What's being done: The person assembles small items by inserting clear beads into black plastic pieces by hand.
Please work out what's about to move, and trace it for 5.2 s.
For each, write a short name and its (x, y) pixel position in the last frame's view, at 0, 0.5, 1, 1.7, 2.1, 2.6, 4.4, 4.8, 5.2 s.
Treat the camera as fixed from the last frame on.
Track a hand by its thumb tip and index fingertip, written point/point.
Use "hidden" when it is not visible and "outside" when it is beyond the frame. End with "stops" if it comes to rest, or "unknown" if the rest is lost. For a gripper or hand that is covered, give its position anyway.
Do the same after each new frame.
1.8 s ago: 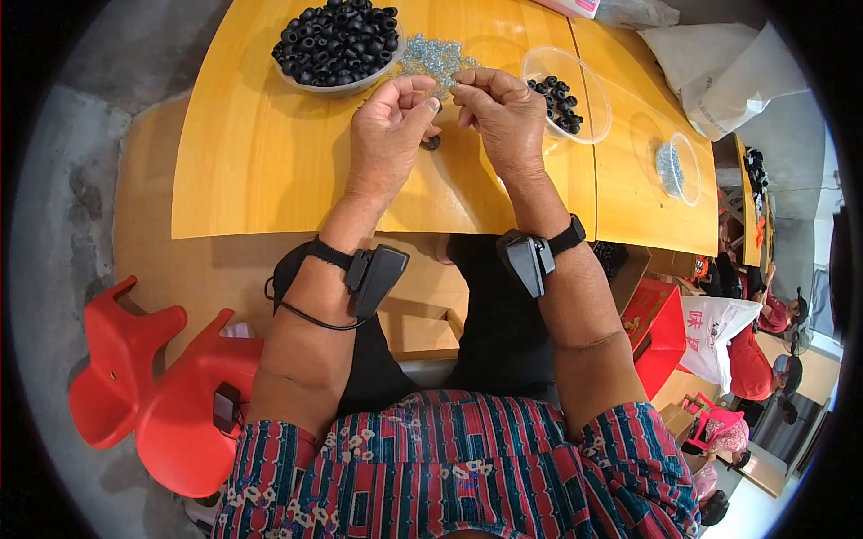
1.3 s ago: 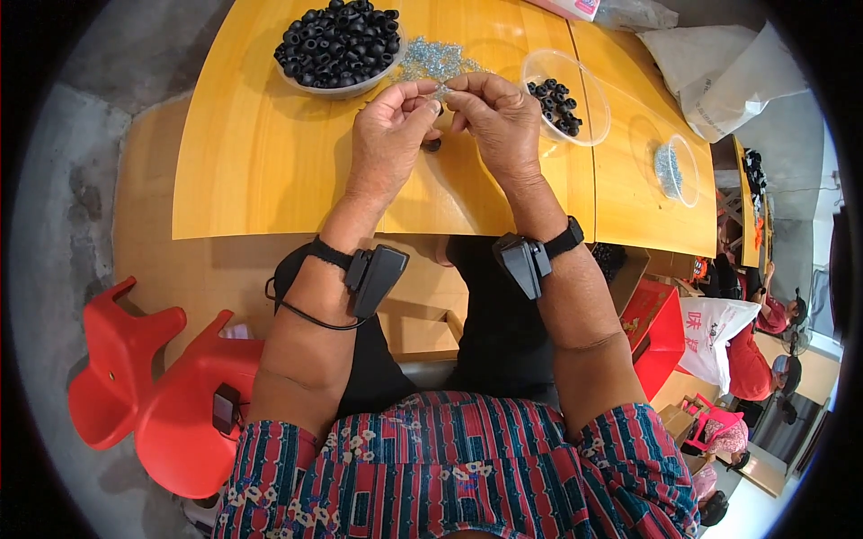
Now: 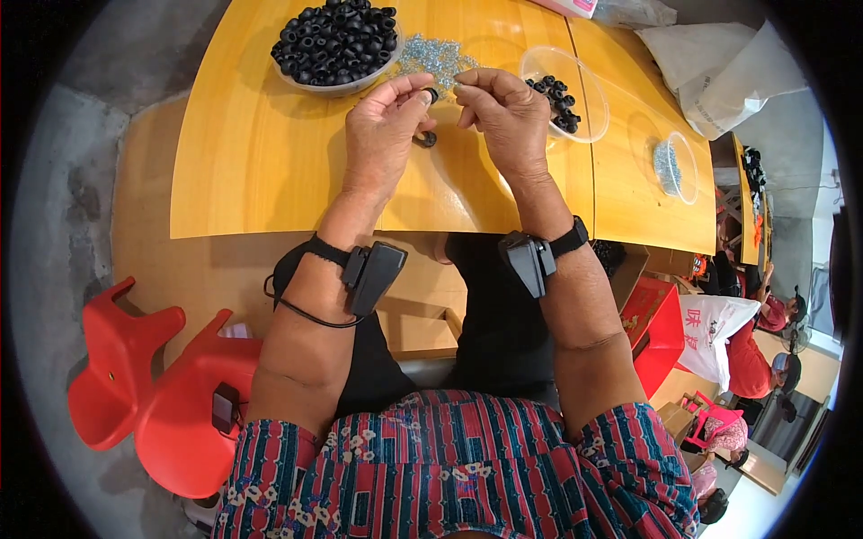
black plastic socket piece: (430, 94) (417, 91) (427, 100) (408, 104) (379, 101) (394, 111) (387, 115) (385, 112) (377, 107)
small clear bead: (454, 85) (444, 98) (437, 100) hidden hidden hidden hidden hidden hidden
left hand: (425, 96)/(430, 83) (405, 91)/(420, 77) (413, 98)/(427, 84) (391, 102)/(401, 92) (362, 100)/(371, 91) (375, 110)/(385, 100) (368, 113)/(375, 106) (368, 111)/(375, 103) (357, 106)/(367, 97)
right hand: (465, 89)/(461, 85) (460, 104)/(455, 100) (445, 105)/(449, 100) (464, 105)/(462, 109) (468, 130)/(473, 124) (547, 111)/(551, 107) (368, 64)/(354, 62) (366, 64)/(353, 64) (396, 56)/(387, 44)

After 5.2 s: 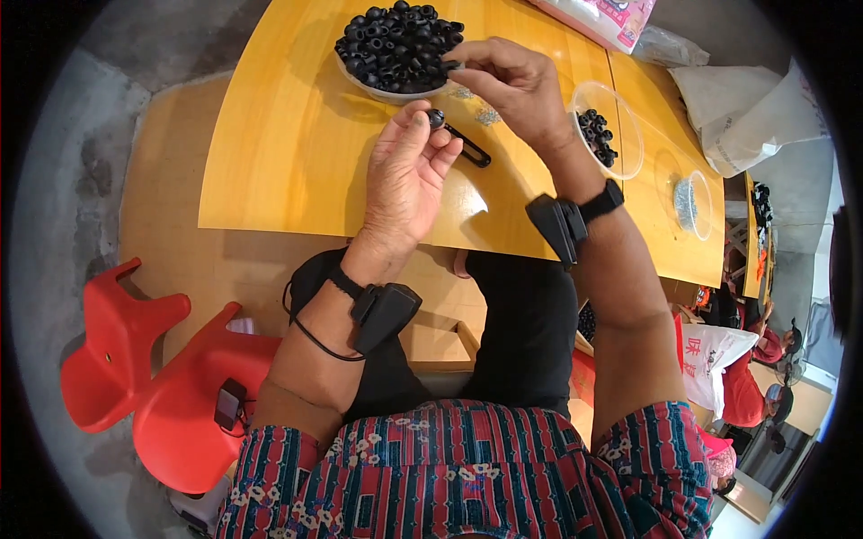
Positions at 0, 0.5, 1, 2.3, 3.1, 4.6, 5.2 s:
black plastic socket piece: (434, 119) (452, 122) (451, 118) (462, 124) (463, 123) (467, 126) (471, 129)
black plastic ring piece: (450, 65) (474, 109) (474, 130) (482, 122) (479, 122) (480, 125) (480, 131)
left hand: (416, 115)/(424, 108) (433, 118)/(445, 105) (436, 116)/(441, 106) (444, 125)/(451, 112) (446, 126)/(453, 112) (451, 125)/(461, 113) (457, 128)/(466, 116)
right hand: (457, 72)/(450, 59) (480, 123)/(474, 105) (482, 140)/(480, 130) (492, 126)/(488, 110) (487, 131)/(484, 114) (481, 130)/(489, 125) (491, 131)/(496, 128)

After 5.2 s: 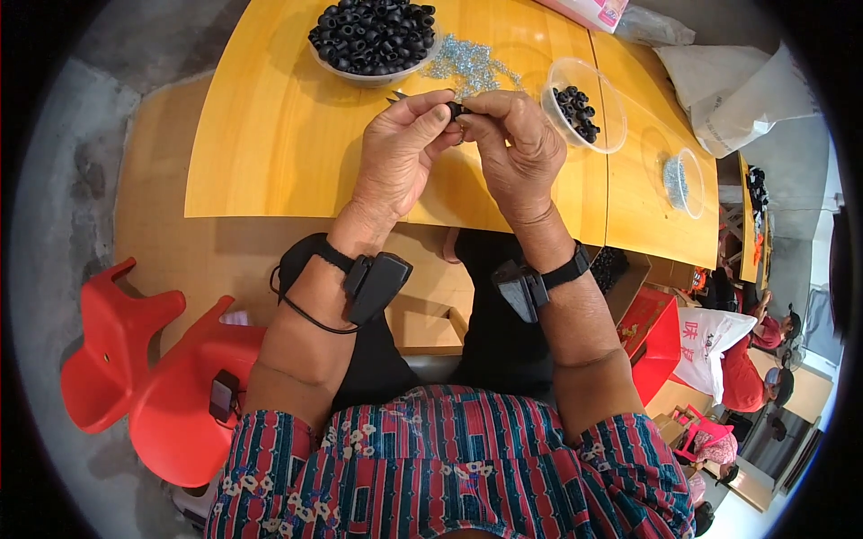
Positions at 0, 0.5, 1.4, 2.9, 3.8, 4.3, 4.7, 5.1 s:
black plastic socket piece: (453, 110) (460, 116) (467, 132) (469, 128) (453, 104) stops
black plastic ring piece: (462, 112) (469, 117) (475, 134) (475, 131) (459, 106) stops
left hand: (439, 110)/(449, 99) (444, 113)/(453, 101) (461, 126)/(465, 90) (457, 117)/(461, 97) (439, 103)/(443, 88) stops
right hand: (473, 112)/(477, 108) (473, 122)/(474, 116) (474, 149)/(452, 119) (473, 152)/(461, 119) (474, 111)/(476, 104) (466, 119)/(468, 110) (467, 123)/(464, 113) (470, 114)/(464, 105)

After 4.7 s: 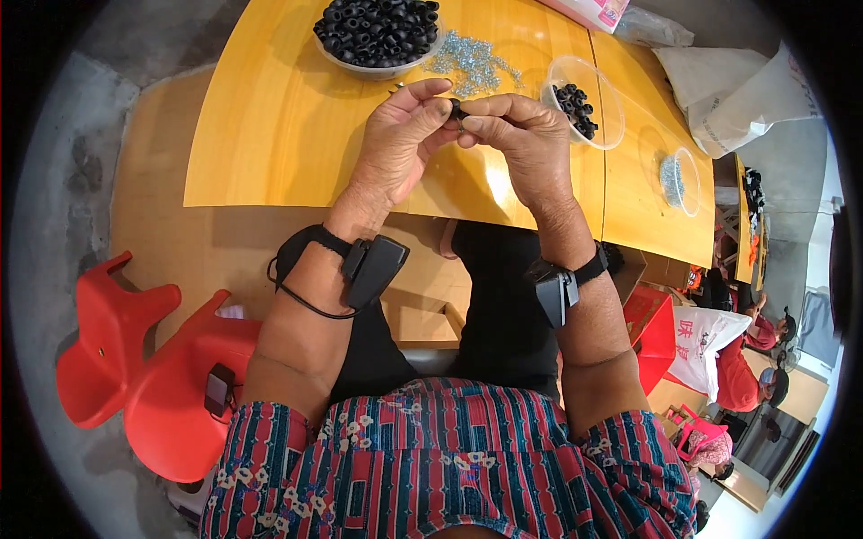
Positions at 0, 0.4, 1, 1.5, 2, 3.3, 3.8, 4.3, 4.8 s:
black plastic socket piece: (454, 109) (456, 107) (457, 108) (458, 112) (466, 123) (466, 121) (465, 119) stops
black plastic ring piece: (461, 113) (463, 108) (464, 111) (464, 115) (472, 127) (466, 119) (465, 116) stops
left hand: (438, 102)/(446, 86) (442, 102)/(445, 84) (445, 103)/(445, 87) (443, 106)/(450, 85) (457, 115)/(466, 93) (486, 132)/(479, 117) (483, 129)/(474, 114) (453, 109)/(473, 106) (456, 118)/(460, 91)

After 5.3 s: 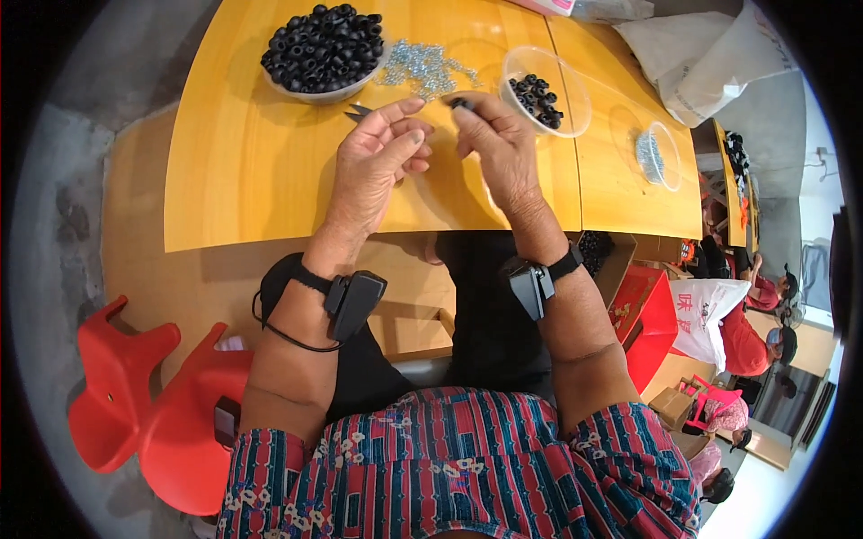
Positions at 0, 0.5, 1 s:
left hand: (419, 135)/(421, 107) (423, 135)/(431, 123) (412, 138)/(416, 129)
right hand: (460, 114)/(447, 104) (503, 78)/(510, 70) (382, 63)/(391, 47)

